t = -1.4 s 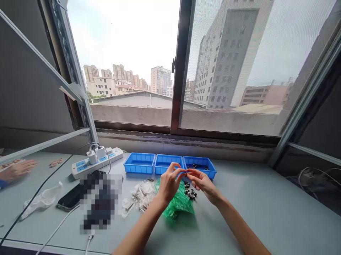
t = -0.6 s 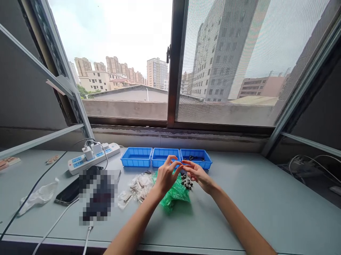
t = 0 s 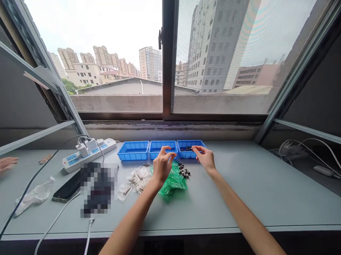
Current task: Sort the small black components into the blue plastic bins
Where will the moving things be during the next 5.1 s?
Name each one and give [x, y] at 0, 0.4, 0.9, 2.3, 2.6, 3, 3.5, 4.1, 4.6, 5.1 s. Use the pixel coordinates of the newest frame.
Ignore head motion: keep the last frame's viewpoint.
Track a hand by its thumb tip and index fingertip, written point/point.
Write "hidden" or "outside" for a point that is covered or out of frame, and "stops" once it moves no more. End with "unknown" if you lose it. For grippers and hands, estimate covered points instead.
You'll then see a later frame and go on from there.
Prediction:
small black component: hidden hidden hidden [180, 157] [180, 156] [180, 156] [179, 155] [186, 151] [190, 148] hidden
left hand: [174, 156]/[176, 156] [176, 160]/[175, 162] [175, 157]/[176, 159] [176, 160]/[177, 159] [178, 159]/[178, 157] [178, 157]/[178, 157] [176, 156]/[176, 155] [178, 161]/[177, 163] [176, 157]/[177, 159] [177, 159]/[177, 160]
right hand: [192, 146]/[191, 149] [192, 146]/[192, 148] [190, 147]/[189, 149] [180, 157]/[180, 153] [180, 155]/[180, 152] [180, 155]/[179, 152] [179, 156]/[178, 153] [185, 151]/[184, 153] [188, 148]/[188, 146] [182, 165]/[184, 166]

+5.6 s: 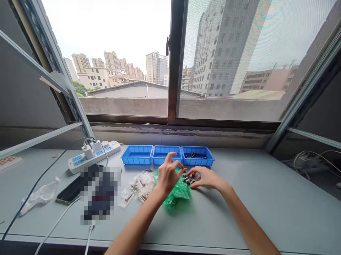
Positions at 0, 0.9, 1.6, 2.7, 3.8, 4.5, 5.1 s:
small black component: hidden [188, 160] [185, 163] [185, 163] [200, 152] hidden hidden
left hand: [184, 167]/[181, 168] [184, 166]/[181, 170] [185, 167]/[184, 165] [186, 165]/[184, 165] [183, 166]/[180, 169] [185, 168]/[183, 171] [187, 172]/[187, 174]
right hand: [191, 187]/[187, 177] [187, 161]/[185, 159] [185, 163]/[183, 160] [186, 164]/[184, 162] [199, 152]/[199, 152] [190, 167]/[188, 169] [191, 168]/[191, 172]

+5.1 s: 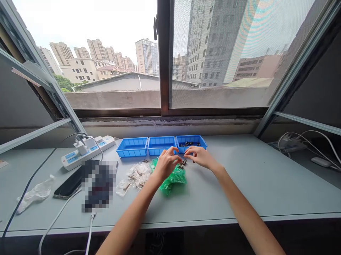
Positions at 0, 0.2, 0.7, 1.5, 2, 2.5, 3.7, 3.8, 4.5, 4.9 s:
small black component: hidden hidden hidden [184, 161] [180, 155] [180, 151] [193, 143] [193, 143] hidden hidden
left hand: [181, 160]/[181, 162] [179, 158]/[180, 159] [180, 159]/[177, 162] [179, 159]/[175, 160] [179, 157]/[179, 156] [178, 152]/[180, 152] [179, 157]/[176, 160] [179, 157]/[176, 160] [178, 155]/[174, 158] [174, 152]/[174, 154]
right hand: [185, 156]/[184, 160] [186, 156]/[184, 159] [186, 160]/[184, 161] [187, 161]/[183, 161] [180, 157]/[178, 151] [180, 153]/[178, 149] [192, 142]/[192, 143] [192, 142]/[193, 143] [182, 154]/[184, 156] [183, 169]/[179, 158]

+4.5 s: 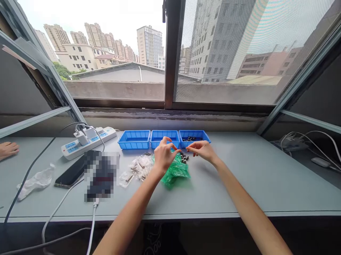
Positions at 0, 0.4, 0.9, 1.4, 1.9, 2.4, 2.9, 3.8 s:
left hand: [181, 149]/[176, 152] [178, 146]/[176, 148] [179, 148]/[177, 150] [177, 146]/[177, 147] [177, 146]/[177, 147] [182, 149]/[178, 151] [180, 150]/[180, 151] [181, 146]/[182, 147]
right hand: [186, 148]/[187, 150] [185, 163]/[181, 152] [184, 159]/[181, 154] [184, 159]/[181, 152] [182, 160]/[181, 158] [188, 159]/[186, 154] [186, 152]/[187, 154] [181, 150]/[178, 140]

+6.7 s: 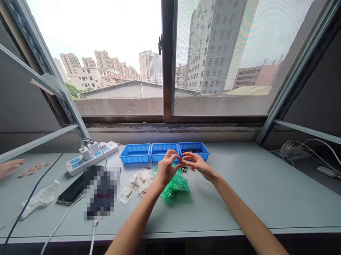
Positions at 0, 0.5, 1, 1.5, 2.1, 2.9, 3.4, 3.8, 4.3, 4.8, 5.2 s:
small black component: [182, 160] [181, 157] [195, 150] [195, 147] hidden hidden hidden hidden hidden hidden hidden
left hand: [183, 161]/[180, 161] [181, 160]/[181, 158] [175, 157]/[176, 158] [178, 161]/[177, 162] [178, 159]/[178, 160] [178, 160]/[178, 162] [179, 161]/[180, 163] [181, 163]/[179, 165] [184, 162]/[178, 166] [177, 162]/[178, 163] [179, 161]/[179, 163]
right hand: [182, 161]/[180, 157] [183, 159]/[179, 156] [194, 147]/[193, 150] [194, 147]/[193, 147] [186, 161]/[186, 164] [189, 163]/[186, 162] [185, 169]/[184, 166] [183, 172]/[180, 166] [184, 170]/[184, 167] [185, 169]/[182, 166] [186, 170]/[184, 164]

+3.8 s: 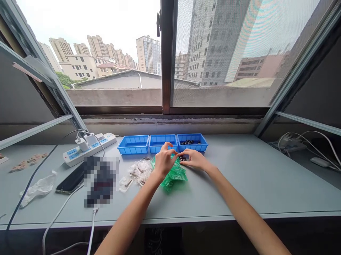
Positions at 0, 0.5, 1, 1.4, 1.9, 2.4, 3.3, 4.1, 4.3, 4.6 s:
small black component: hidden hidden hidden hidden [184, 153] [181, 151] [179, 148] [193, 141] [194, 140] [189, 143]
left hand: [178, 154]/[177, 156] [181, 154]/[176, 157] [175, 153]/[176, 155] [177, 152]/[176, 154] [182, 155]/[178, 156] [181, 154]/[179, 153] [178, 150]/[178, 149] stops
right hand: [180, 163]/[177, 157] [182, 161]/[181, 158] [183, 160]/[180, 158] [183, 161]/[182, 155] [184, 154]/[184, 153] [180, 150]/[179, 146] [180, 150]/[178, 144] [192, 139]/[192, 142] [193, 139]/[192, 141] [187, 143]/[187, 144]

